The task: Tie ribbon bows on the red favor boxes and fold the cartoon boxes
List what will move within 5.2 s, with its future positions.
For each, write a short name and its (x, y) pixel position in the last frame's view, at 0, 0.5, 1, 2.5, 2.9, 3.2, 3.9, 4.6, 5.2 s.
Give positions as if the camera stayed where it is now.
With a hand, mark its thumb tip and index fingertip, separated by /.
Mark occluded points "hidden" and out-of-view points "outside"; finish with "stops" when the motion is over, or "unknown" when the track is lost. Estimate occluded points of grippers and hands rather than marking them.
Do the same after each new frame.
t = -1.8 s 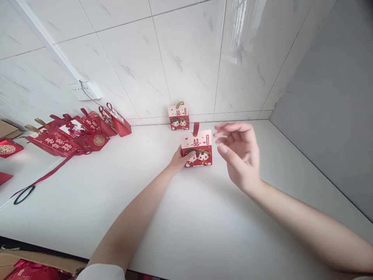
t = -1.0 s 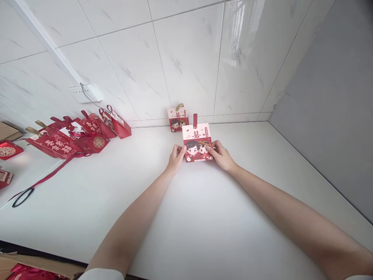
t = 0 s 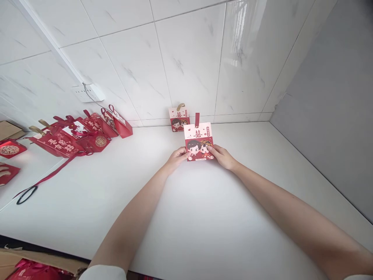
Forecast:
left hand: (191, 153)/(191, 155) (179, 143)/(182, 147) (192, 154)/(187, 148) (189, 153)/(187, 152) (186, 147)/(190, 152) (186, 146)/(195, 148) (195, 164)/(190, 140) (194, 160)/(187, 139) (188, 149)/(192, 148)
right hand: (209, 146)/(206, 151) (203, 159)/(203, 149) (207, 150)/(208, 150) (212, 150)/(207, 152) (211, 149)/(204, 141) (206, 154)/(196, 150) (204, 155)/(209, 136) (203, 157)/(198, 146) (208, 145)/(207, 144)

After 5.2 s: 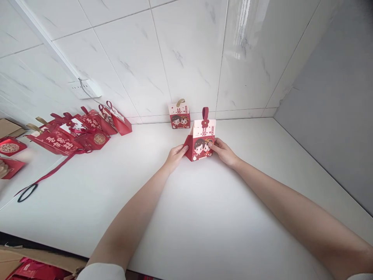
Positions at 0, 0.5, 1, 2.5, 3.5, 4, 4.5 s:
left hand: (188, 146)/(192, 145) (183, 144)/(183, 144) (184, 144)/(187, 147) (191, 150)/(191, 147) (192, 150)/(184, 137) (197, 154)/(183, 136) (193, 151)/(196, 145)
right hand: (209, 142)/(207, 142) (211, 142)/(203, 145) (211, 144)/(210, 149) (210, 145)/(207, 150) (208, 149)/(206, 146) (203, 158)/(203, 138) (205, 153)/(206, 135)

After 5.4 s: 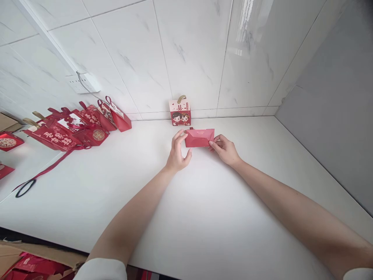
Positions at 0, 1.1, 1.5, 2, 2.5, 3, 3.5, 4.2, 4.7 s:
cartoon couple box with red ribbon: (199, 138) (200, 145) (199, 144) (200, 142) (199, 139) (202, 144) (201, 145) (199, 144) (198, 146)
left hand: (191, 150)/(187, 136) (192, 147)/(188, 134) (194, 150)/(191, 137) (189, 149)/(186, 136) (192, 149)/(188, 149) (191, 153)/(191, 155) (188, 156)/(190, 156) (186, 153)/(187, 145) (185, 155)/(183, 150)
right hand: (211, 142)/(215, 144) (206, 149)/(204, 140) (207, 149)/(207, 135) (211, 145)/(209, 132) (210, 145)/(208, 143) (216, 151)/(214, 151) (215, 151)/(213, 151) (217, 148)/(213, 148) (211, 152)/(214, 154)

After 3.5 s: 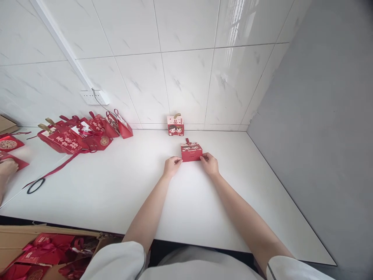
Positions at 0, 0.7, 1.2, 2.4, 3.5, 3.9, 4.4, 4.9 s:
left hand: (182, 160)/(183, 160) (180, 157)/(181, 152) (180, 159)/(178, 155) (184, 158)/(182, 155) unknown
right hand: (202, 156)/(201, 157) (202, 154)/(200, 154) (198, 157)/(201, 159) (203, 159)/(200, 156) (188, 147)/(190, 137) (190, 149)/(189, 139) (190, 150)/(189, 140) (201, 151)/(201, 148)

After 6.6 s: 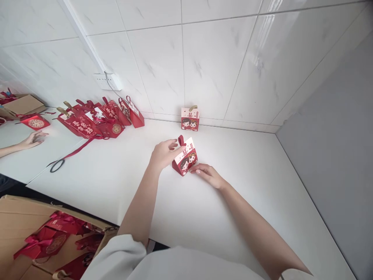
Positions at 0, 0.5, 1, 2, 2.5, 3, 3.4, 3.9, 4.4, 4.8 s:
cartoon couple box with red ribbon: (185, 157) (139, 161) (108, 202) (66, 257) (71, 257) (71, 260) (74, 253) (77, 242) (83, 228) (83, 228)
left hand: (183, 147)/(180, 143) (126, 154)/(115, 163) unknown
right hand: (197, 170)/(191, 171) (199, 172)/(196, 173) (199, 174)/(197, 174) (199, 174)/(198, 174) (199, 174)/(198, 174) (199, 175)/(198, 174) (199, 174)/(198, 174) (198, 174)/(197, 174) (198, 174)/(196, 173) (196, 171)/(194, 171)

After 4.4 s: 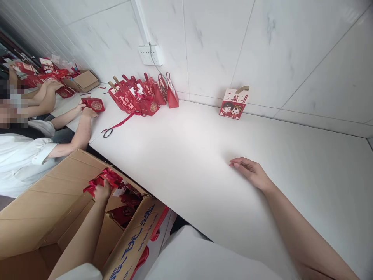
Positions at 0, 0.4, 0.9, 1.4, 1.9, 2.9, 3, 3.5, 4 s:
cartoon couple box with gold ribbon: (234, 104) (234, 104) (236, 98) (242, 106) (244, 156) (253, 153) (253, 154) (254, 158) (251, 159)
right hand: (236, 164)/(232, 163) (235, 161)/(230, 161) (234, 157)/(228, 158) (236, 154)/(231, 156) (259, 152)/(258, 149) (275, 136)/(264, 129) (277, 136)/(265, 130) (265, 142)/(264, 144) (271, 136)/(265, 140)

